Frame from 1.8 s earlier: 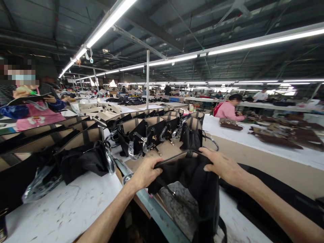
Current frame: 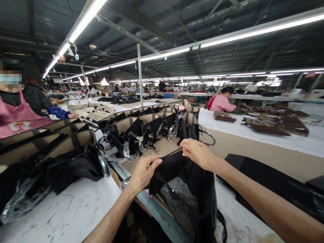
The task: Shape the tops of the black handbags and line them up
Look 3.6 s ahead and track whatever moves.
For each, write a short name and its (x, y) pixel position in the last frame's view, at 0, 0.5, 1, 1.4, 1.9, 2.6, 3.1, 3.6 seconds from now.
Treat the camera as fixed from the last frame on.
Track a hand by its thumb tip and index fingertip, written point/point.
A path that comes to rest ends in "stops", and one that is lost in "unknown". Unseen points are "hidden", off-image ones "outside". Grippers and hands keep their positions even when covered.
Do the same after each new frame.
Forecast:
black handbag with wrapped handles: (187, 186) (187, 185) (188, 185) (184, 181) (177, 182) (182, 180) stops
left hand: (161, 159)/(166, 162) (162, 162)/(165, 165) (163, 162)/(165, 165) (178, 153)/(178, 151) (171, 157)/(171, 159) (176, 154)/(186, 151) (181, 152)/(178, 153) (182, 150)/(178, 153)
right hand: (185, 152)/(186, 155) (183, 151)/(184, 152) (182, 150)/(185, 151) (186, 151)/(186, 144) (200, 158)/(199, 159) (201, 160)/(201, 161) (200, 159)/(204, 161) (190, 152)/(193, 154)

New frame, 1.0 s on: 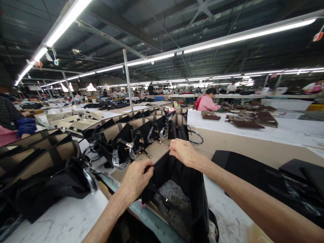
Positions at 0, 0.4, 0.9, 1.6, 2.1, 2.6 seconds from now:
black handbag with wrapped handles: (178, 188) (175, 184) (168, 186) (173, 184) stops
left hand: (152, 167)/(155, 170) (168, 156)/(168, 154) (161, 161)/(161, 163) (165, 157)/(175, 153) (171, 154)/(168, 156) (171, 153)/(168, 156)
right hand: (172, 152)/(174, 153) (175, 153)/(175, 146) (188, 159)/(188, 160) (189, 160)/(190, 161) (189, 160)/(192, 161) (179, 154)/(182, 155)

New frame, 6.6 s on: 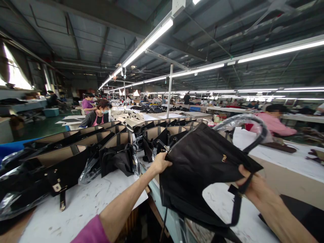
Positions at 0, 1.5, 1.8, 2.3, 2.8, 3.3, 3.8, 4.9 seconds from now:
black handbag with wrapped handles: (202, 169) (201, 187) (204, 185) (205, 189) (203, 187) (204, 186) stops
left hand: (170, 163)/(171, 160) (188, 157)/(193, 155) (191, 156)/(195, 154) (195, 162)/(195, 164) (193, 158)/(195, 162) (199, 161)/(197, 160) (193, 157)/(191, 155) (196, 158)/(200, 159)

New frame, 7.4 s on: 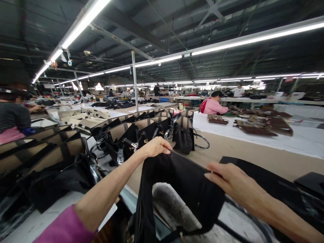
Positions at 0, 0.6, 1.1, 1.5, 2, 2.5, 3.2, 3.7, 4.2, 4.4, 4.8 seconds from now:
black handbag with wrapped handles: (177, 189) (187, 202) (187, 199) (187, 195) (187, 199) (186, 194) (181, 196) stops
left hand: (170, 154)/(173, 154) (168, 169)/(164, 153) (172, 159)/(174, 161) (171, 157)/(171, 162) (161, 168)/(158, 155) (147, 180)/(152, 169) (149, 182)/(154, 169) (149, 180)/(153, 171) (146, 177)/(150, 171) (148, 178)/(150, 170) (149, 173)/(152, 169)
right hand: (206, 174)/(211, 181) (184, 165)/(180, 156) (178, 158)/(174, 160) (178, 155)/(180, 162) (172, 157)/(174, 160) (188, 158)/(192, 162) (179, 167)/(173, 159) (180, 164)/(178, 164) (180, 172)/(184, 176) (178, 166)/(183, 172) (175, 161)/(181, 165)

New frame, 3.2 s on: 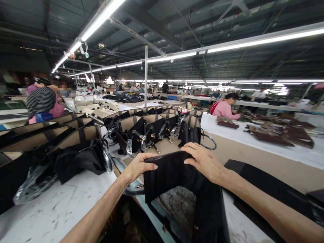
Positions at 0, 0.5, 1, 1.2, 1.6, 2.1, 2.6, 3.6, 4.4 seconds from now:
left hand: (157, 169)/(162, 159) (157, 167)/(161, 160) (155, 165)/(158, 160) (157, 166)/(159, 160) (159, 161)/(161, 159) (159, 163)/(161, 163) (160, 163)/(161, 168) (185, 159)/(185, 158) (193, 155)/(188, 158)
right hand: (186, 160)/(181, 153) (187, 158)/(185, 158) (187, 164)/(190, 169) (185, 159)/(190, 165) (182, 155)/(188, 160) (182, 153)/(186, 157) (182, 152)/(185, 152) unknown

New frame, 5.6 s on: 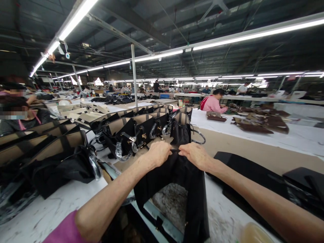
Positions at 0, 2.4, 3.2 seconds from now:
black handbag with tan inner top: (62, 163) (62, 163) (59, 187)
left hand: (170, 153)/(168, 156) outside (7, 202)/(10, 188)
right hand: (180, 152)/(183, 157) (97, 208)/(99, 200) (76, 174)/(80, 175)

